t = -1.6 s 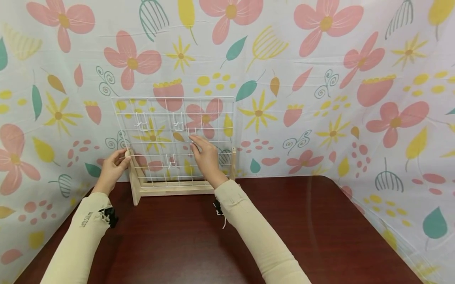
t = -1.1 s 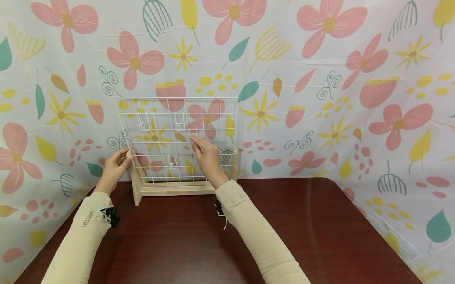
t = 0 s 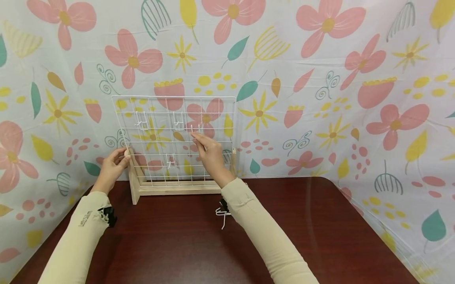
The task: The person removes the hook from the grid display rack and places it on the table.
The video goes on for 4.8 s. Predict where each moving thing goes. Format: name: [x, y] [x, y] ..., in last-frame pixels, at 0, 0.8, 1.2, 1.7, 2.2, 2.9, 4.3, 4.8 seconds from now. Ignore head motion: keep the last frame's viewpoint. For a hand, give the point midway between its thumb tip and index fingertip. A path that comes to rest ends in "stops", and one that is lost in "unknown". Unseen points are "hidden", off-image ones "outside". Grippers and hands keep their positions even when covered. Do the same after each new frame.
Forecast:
white wire hook: [196, 132] [199, 137] [200, 144] [197, 156] [198, 169] [199, 182] [199, 203] [199, 207]
right hand: [199, 136] [205, 143] [205, 152] [204, 164] [205, 177] [206, 191] [207, 211] [208, 216]

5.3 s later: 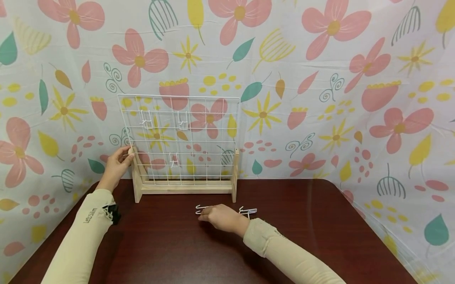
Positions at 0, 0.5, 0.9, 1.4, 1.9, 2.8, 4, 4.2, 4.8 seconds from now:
right hand: [210, 219] [209, 221] [208, 225] [204, 226] [200, 214] [194, 180] [192, 145] [191, 140] [187, 127]

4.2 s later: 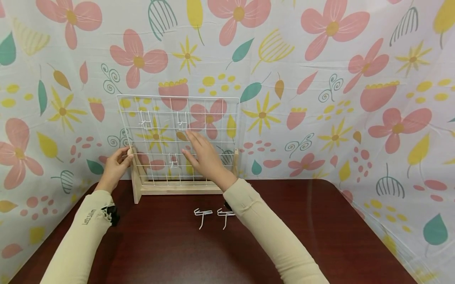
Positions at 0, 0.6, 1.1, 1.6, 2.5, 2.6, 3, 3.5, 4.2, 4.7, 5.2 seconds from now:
white wire hook: [182, 124] [182, 124] [182, 124] [182, 121] [181, 121] [181, 120] [181, 117] [178, 120] [191, 137] [208, 150] [220, 160]
right hand: [191, 140] [186, 128] [182, 123] [184, 125] [184, 124] [184, 123] [184, 121] [182, 126] [198, 144] [216, 159] [229, 168]

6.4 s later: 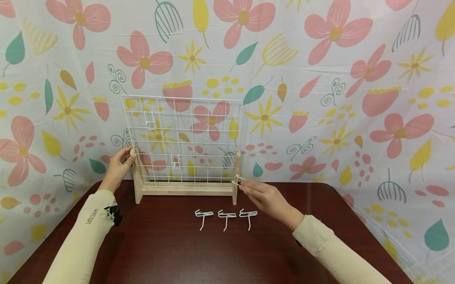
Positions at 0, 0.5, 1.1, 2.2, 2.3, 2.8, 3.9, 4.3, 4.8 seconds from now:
white wire hook: [240, 182] [246, 196] [249, 210] [247, 227] [247, 227] [247, 229] stops
right hand: [250, 190] [256, 205] [259, 220] [257, 238] [257, 239] [258, 241] [253, 241] [243, 225] [230, 206]

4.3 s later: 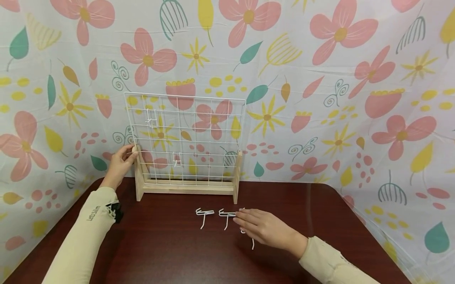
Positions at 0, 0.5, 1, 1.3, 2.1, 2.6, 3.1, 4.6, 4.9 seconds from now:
right hand: [245, 224] [232, 205] [218, 188] [211, 179] [191, 168] [185, 165] [183, 164] [180, 163] [179, 163]

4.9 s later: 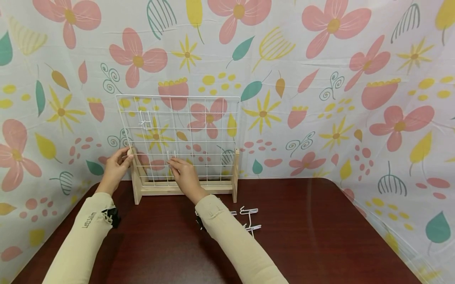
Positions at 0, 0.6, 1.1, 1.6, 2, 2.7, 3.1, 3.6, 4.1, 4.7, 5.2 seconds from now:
white wire hook: [172, 158] [172, 159] [176, 158] [178, 159] [181, 161] [188, 163] [197, 169] [202, 178] [207, 187] [216, 199] [220, 208]
right hand: [175, 164] [176, 164] [181, 165] [184, 166] [188, 168] [195, 171] [205, 178] [211, 187] [217, 198] [227, 208] [231, 218]

